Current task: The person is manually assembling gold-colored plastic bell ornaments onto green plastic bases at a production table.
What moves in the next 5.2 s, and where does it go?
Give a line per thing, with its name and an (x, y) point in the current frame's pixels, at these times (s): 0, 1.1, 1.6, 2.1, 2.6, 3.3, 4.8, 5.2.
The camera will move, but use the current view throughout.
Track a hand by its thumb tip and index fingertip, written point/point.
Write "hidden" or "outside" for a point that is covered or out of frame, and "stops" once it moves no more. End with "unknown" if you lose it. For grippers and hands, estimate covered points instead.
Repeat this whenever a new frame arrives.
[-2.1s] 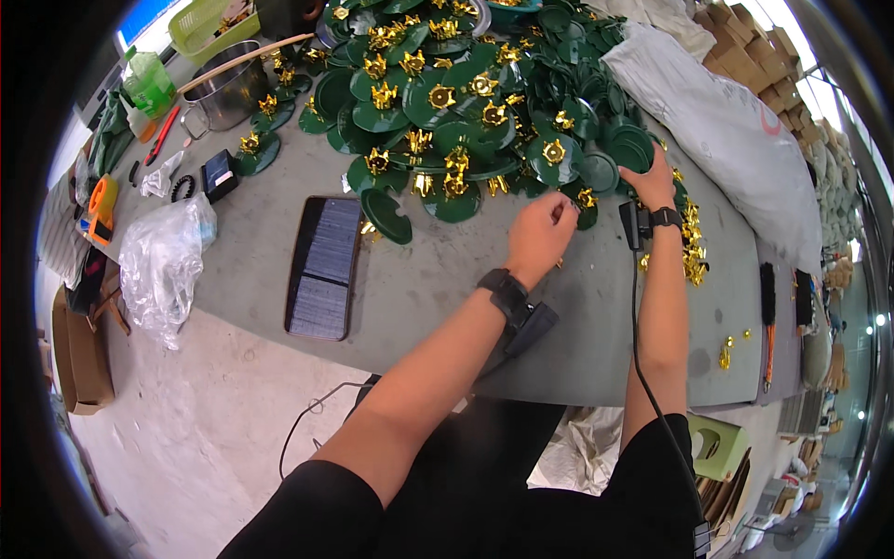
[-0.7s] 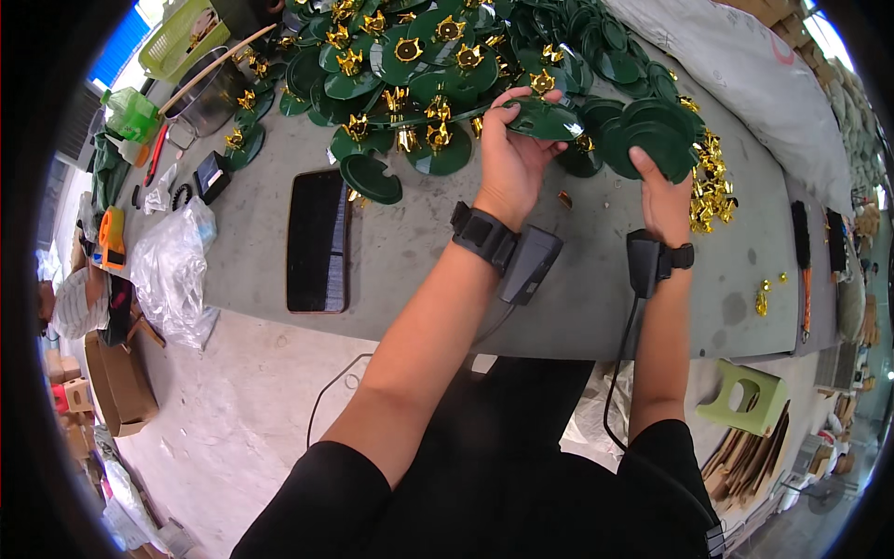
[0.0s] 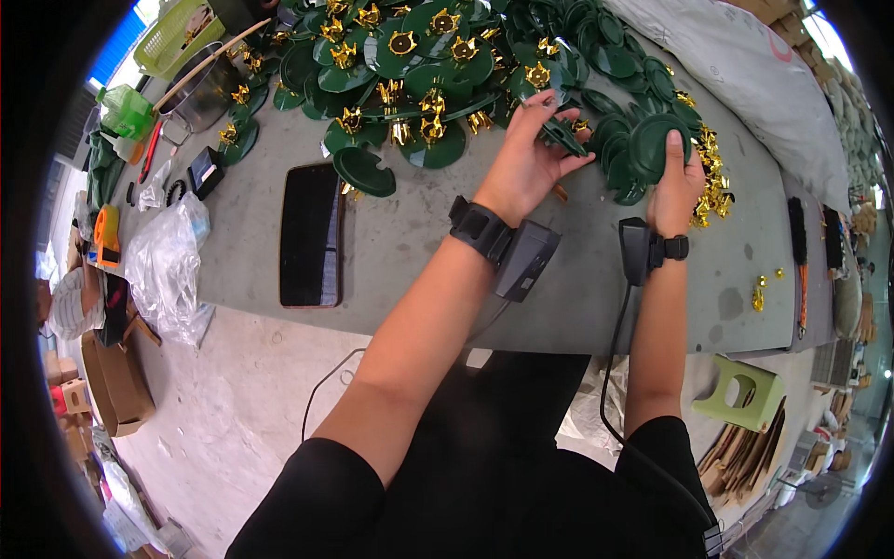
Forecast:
large stack of green bases: (648, 150) (608, 154) (626, 151) (595, 203) (595, 203) (597, 192) (618, 171) (618, 171)
left hand: (543, 102)/(555, 93) (564, 123)/(566, 105) (564, 111)/(562, 104) (565, 113)/(578, 104) (558, 109)/(580, 112) (553, 111)/(554, 96) (538, 118)/(546, 91) (522, 119)/(535, 90)
right hand: (676, 136)/(665, 132) (608, 150)/(604, 126) (653, 135)/(655, 117) (590, 159)/(588, 141) (583, 163)/(591, 154) (604, 186)/(612, 148) (637, 147)/(650, 133) (654, 165)/(667, 145)

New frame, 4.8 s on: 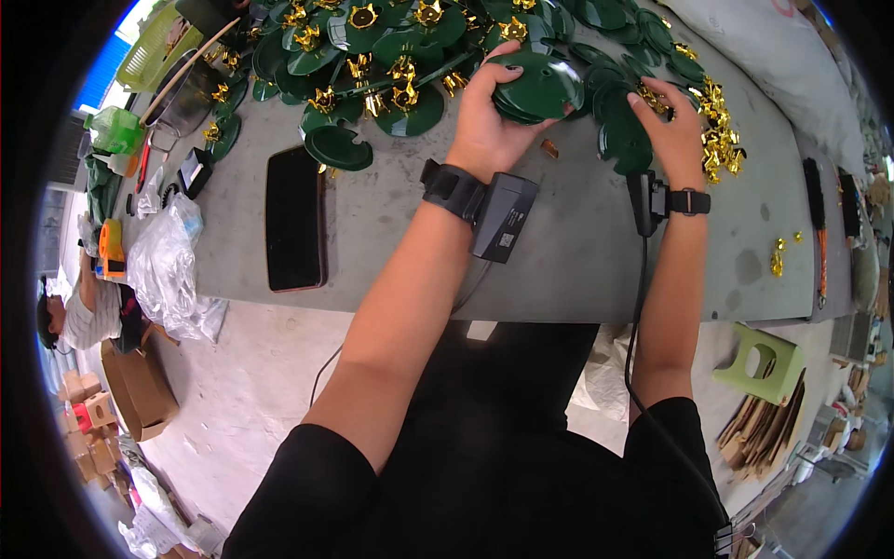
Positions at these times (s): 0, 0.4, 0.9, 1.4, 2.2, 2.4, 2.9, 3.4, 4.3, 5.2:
small stack of green bases: (536, 87) (524, 90) (541, 99) (532, 104) (544, 104) (544, 102) (531, 107) (541, 108) (547, 105) (536, 114)
gold bell ornament: (654, 101) (653, 102) (639, 78) (564, 97) (572, 90) (575, 86) hidden hidden hidden hidden
gold bell ornament: hidden hidden hidden hidden hidden hidden hidden (668, 123) (579, 112) (630, 55)
left hand: (513, 71)/(522, 44) (496, 75)/(510, 44) (519, 84)/(526, 49) (530, 86)/(528, 52) (543, 80)/(538, 61) (538, 77)/(535, 66) (518, 79)/(522, 71) (526, 74)/(539, 68) (568, 101)/(568, 78) (526, 76)/(541, 70)
right hand: (632, 98)/(646, 83) (656, 119)/(668, 97) (634, 91)/(645, 80) (558, 120)/(573, 111) (562, 105)/(580, 106) (584, 97)/(597, 107) (588, 13)/outside (655, 124)/(667, 115) (578, 131)/(582, 97) (619, 61)/(624, 47)

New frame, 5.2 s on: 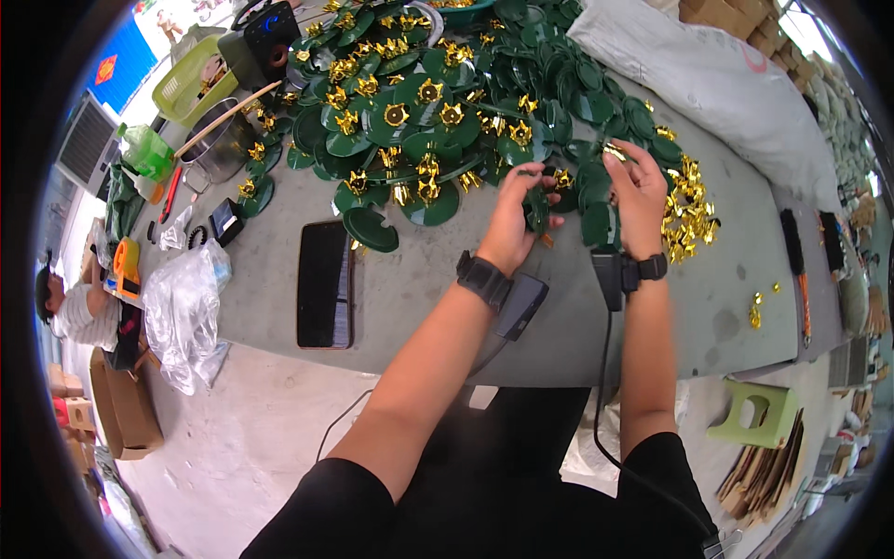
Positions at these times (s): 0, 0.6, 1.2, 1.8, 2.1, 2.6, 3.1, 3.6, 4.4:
gold bell ornament: (628, 180) (629, 180) (552, 198) (548, 195) (594, 148) hidden hidden hidden hidden
gold bell ornament: hidden hidden hidden hidden hidden hidden (654, 217) (557, 210) (563, 207)
left hand: (529, 174)/(542, 168) (538, 180)/(546, 159) (528, 170)/(547, 150) (534, 173)/(545, 149) (523, 166)/(540, 160) (538, 176)/(550, 164) (535, 174)/(550, 165) (533, 170)/(559, 162) (544, 174)/(566, 157)
right hand: (606, 159)/(610, 144) (630, 194)/(631, 168) (561, 197)/(546, 184) (557, 194)/(554, 193) (602, 151)/(596, 151) (617, 153)/(626, 137) (643, 216)/(657, 212) (558, 209)/(549, 192) (564, 203)/(558, 193)

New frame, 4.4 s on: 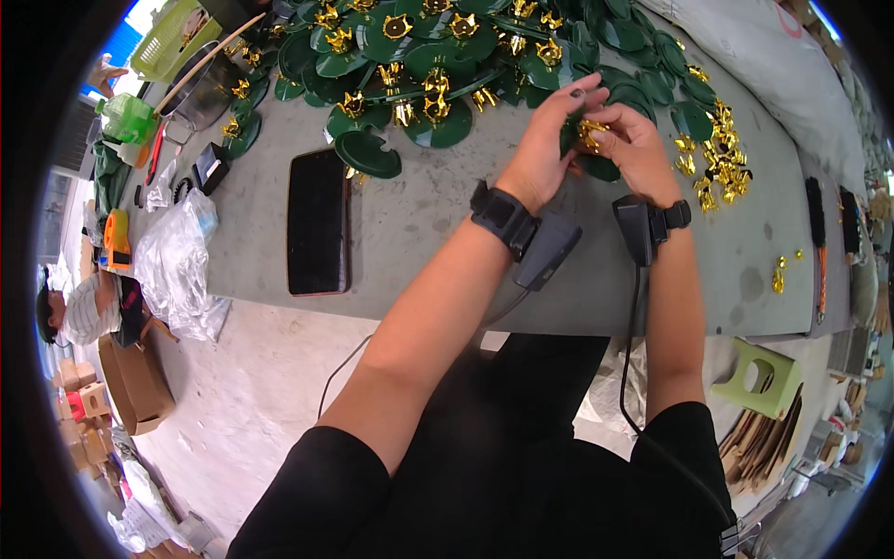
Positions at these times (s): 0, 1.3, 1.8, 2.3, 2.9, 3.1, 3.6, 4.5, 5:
gold bell ornament: (591, 136) (612, 40) stops
small stack of green bases: hidden (605, 154) (611, 151) (595, 129) (589, 115) (578, 111) (584, 102) (577, 99) (591, 104)
gold bell ornament: hidden (681, 155) (656, 134) (617, 132) (623, 122) (602, 125) (608, 113) (593, 109) (598, 110)
left hand: (572, 94)/(596, 80) (581, 112)/(587, 107) (606, 179)/(605, 124) (600, 144)/(592, 87) (609, 122)/(592, 111) (607, 123)/(587, 105) (596, 105)/(589, 101) (599, 120)/(567, 88) (600, 125)/(575, 92)
right hand: (593, 131)/(585, 119) (672, 140)/(678, 137) (633, 137)/(640, 125) (598, 139)/(605, 123) (606, 132)/(616, 109) (593, 134)/(591, 105) (600, 132)/(605, 97) (593, 126)/(602, 99) (587, 129)/(603, 104)

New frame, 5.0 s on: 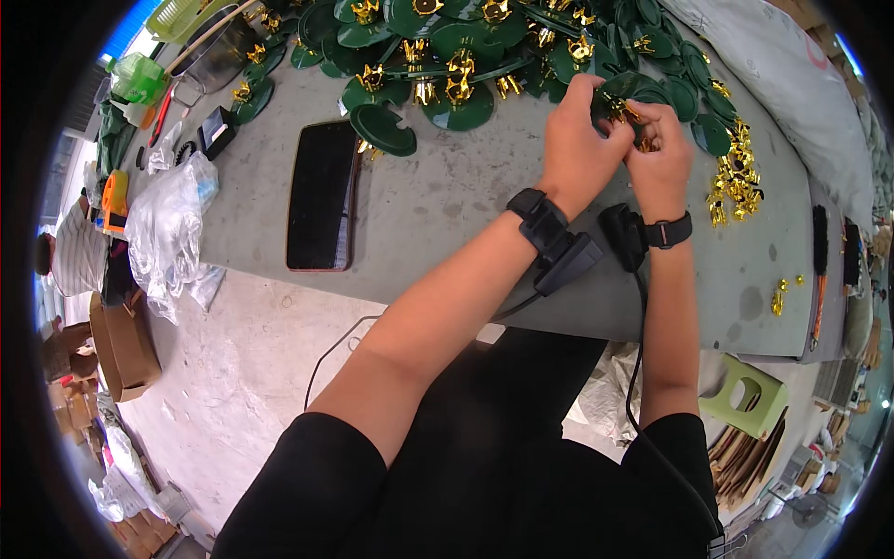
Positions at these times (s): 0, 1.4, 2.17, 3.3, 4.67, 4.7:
small stack of green bases: (619, 103) (629, 111) (618, 134) (586, 124) (583, 110) (587, 111)
gold bell ornament: hidden hidden (632, 137) (602, 113) hidden hidden
left hand: (625, 125)/(603, 89) (626, 120)/(610, 92) (615, 111)/(634, 102) (584, 89)/(585, 78) (612, 124)/(595, 89) (612, 123)/(595, 90)
right hand: (611, 128)/(629, 105) (648, 120)/(661, 114) (635, 99)/(630, 109) (605, 131)/(613, 124) (615, 137)/(620, 119) (614, 137)/(621, 117)

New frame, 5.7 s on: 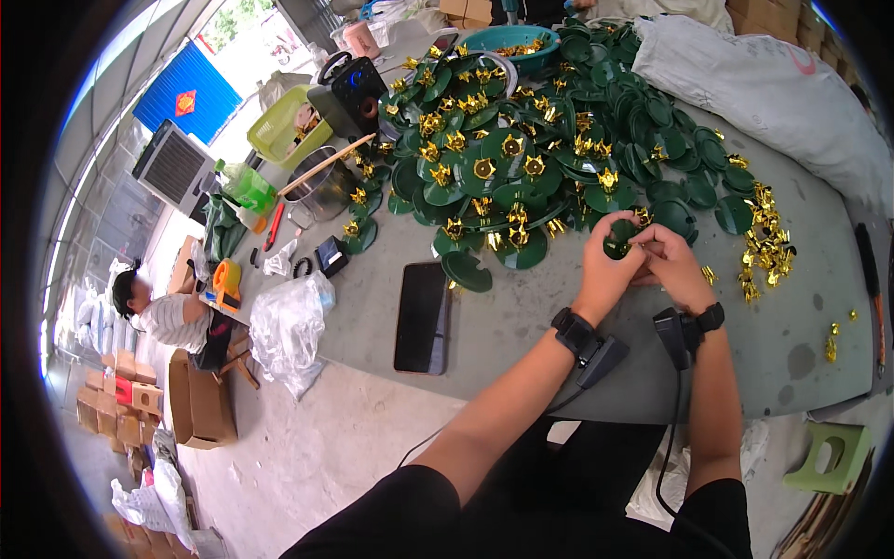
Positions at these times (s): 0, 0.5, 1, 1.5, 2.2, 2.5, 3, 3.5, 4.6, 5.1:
large stack of green bases: (673, 219) (673, 219) (673, 219) (673, 219) (673, 219) (673, 219) (672, 212) (674, 200) (631, 228) (620, 210)
small stack of green bases: (620, 239) (629, 221) hidden hidden hidden hidden hidden hidden hidden hidden
handful of gold bell ornaments: hidden hidden hidden (758, 242) (741, 228) (739, 233) (739, 243) (734, 245) (667, 253) (690, 248)
left hand: (636, 249)/(630, 215) (637, 231)/(625, 203) (626, 231)/(632, 235) (628, 231)/(637, 235) (628, 233)/(638, 236) (643, 243)/(646, 239) (687, 262)/(688, 226) (681, 212)/(676, 195) (645, 246)/(640, 222) (630, 231)/(626, 211)
right hand: (637, 249)/(633, 243) (655, 230)/(646, 223) (609, 126)/(598, 107) (747, 251)/(762, 230) (731, 232)/(741, 220) (740, 221)/(734, 215) (747, 218)/(736, 217) (743, 217)/(736, 214) (656, 260)/(653, 228) (685, 239)/(688, 213)

